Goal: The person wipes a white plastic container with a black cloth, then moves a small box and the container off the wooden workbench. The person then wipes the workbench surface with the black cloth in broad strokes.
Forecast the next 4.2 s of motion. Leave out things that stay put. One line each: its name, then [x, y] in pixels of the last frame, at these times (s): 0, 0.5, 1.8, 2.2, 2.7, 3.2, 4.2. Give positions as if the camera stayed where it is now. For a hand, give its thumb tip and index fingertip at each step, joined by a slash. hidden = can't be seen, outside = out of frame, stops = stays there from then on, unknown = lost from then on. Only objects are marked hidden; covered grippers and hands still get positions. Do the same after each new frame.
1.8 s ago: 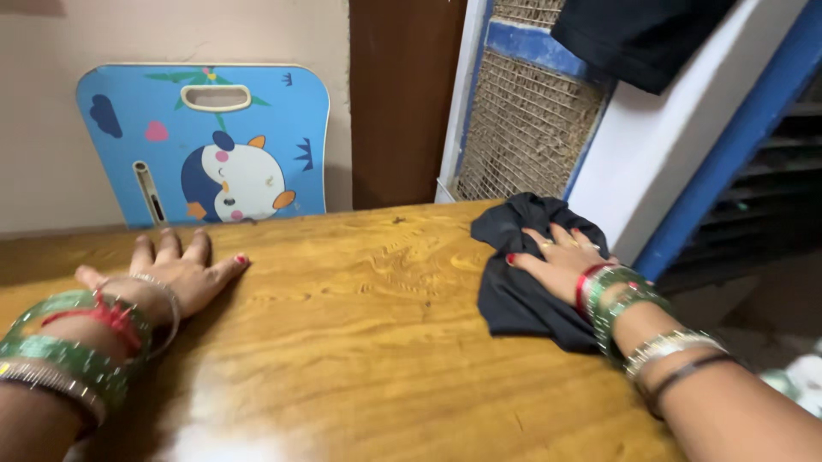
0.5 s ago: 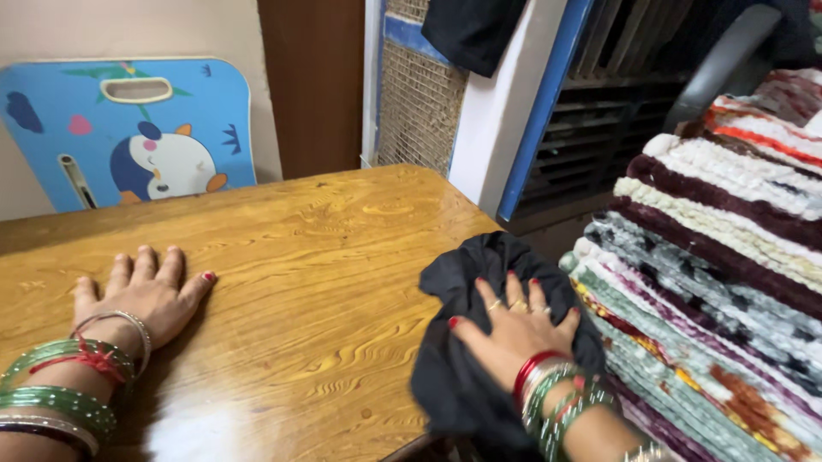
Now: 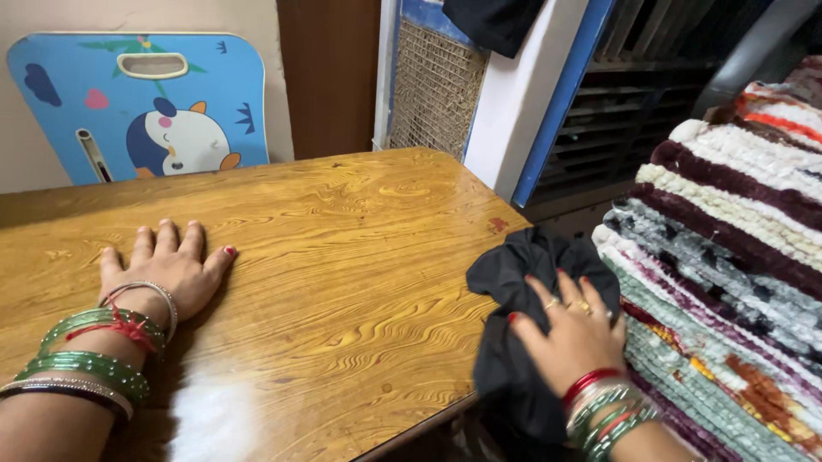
black cloth: [542, 327] [378, 405] outside outside outside outside outside
left hand: [227, 251]/[193, 221] [291, 257]/[281, 231] outside outside outside outside outside
right hand: [505, 325]/[522, 277] [344, 395]/[376, 331] outside/[37, 367] outside outside outside outside

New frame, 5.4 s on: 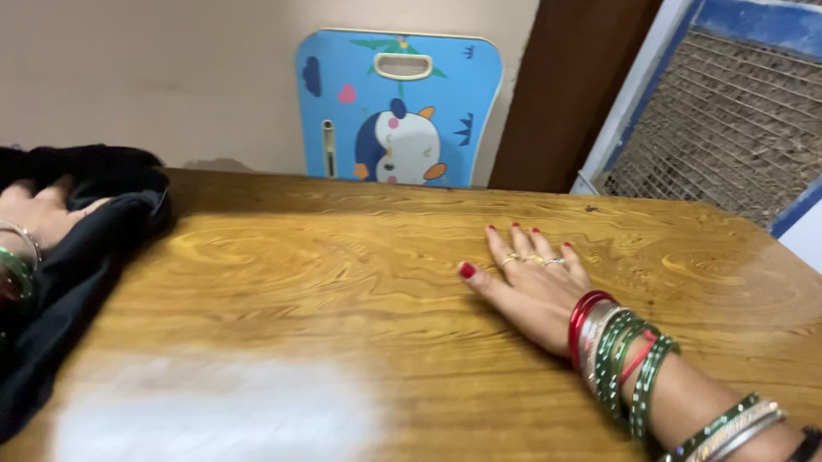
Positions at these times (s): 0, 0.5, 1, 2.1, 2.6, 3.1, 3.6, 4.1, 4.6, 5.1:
black cloth: [74, 257] [392, 250] [218, 248] [514, 300] [547, 246] [706, 268] outside [636, 461] outside [275, 329]
left hand: [127, 210]/[78, 182] [469, 207]/[434, 180] [303, 204]/[269, 206] [384, 240]/[368, 212] [394, 261]/[372, 220] [401, 252]/[369, 213] [404, 238]/[370, 212] [405, 240]/[387, 229] outside/[642, 403] [339, 309]/[306, 257]
right hand: [464, 273]/[495, 228] [493, 248]/[523, 211] [489, 249]/[531, 207] [465, 303]/[492, 237] [537, 212]/[548, 189] [681, 249]/[696, 217] [815, 411]/outside outside/[595, 395] [760, 408]/[752, 347] [727, 402]/[739, 348]

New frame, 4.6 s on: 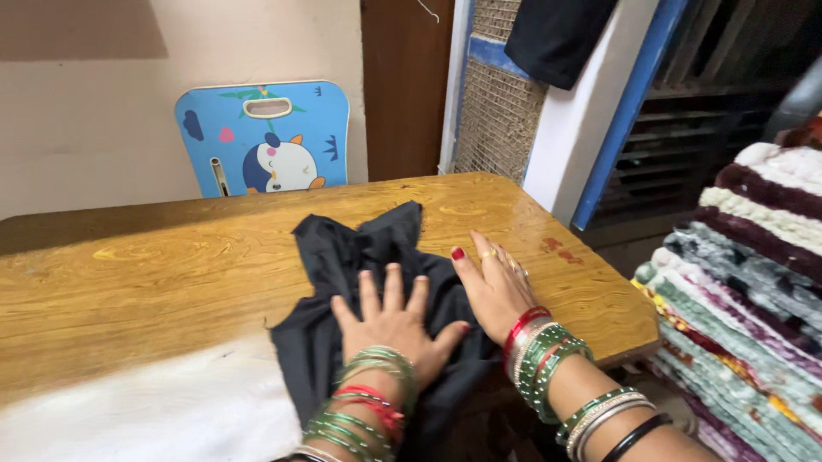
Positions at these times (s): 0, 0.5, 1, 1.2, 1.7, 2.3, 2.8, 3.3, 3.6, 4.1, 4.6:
black cloth: [379, 321] [184, 299] [99, 367] [307, 325] [402, 250] [152, 244] [38, 338] [126, 426] outside outside outside
left hand: [458, 322]/[416, 275] [233, 275]/[203, 246] [187, 330]/[143, 297] [373, 303]/[331, 263] [450, 242]/[427, 210] [190, 216]/[161, 201] [113, 300]/[69, 275] [154, 453]/[152, 392] outside unknown
right hand: [458, 255]/[473, 233] [453, 260]/[482, 240] [438, 259]/[473, 237] [441, 254]/[472, 235] [452, 259]/[486, 231] [445, 288]/[475, 252] [431, 276]/[470, 240] outside/[199, 347] outside outside outside

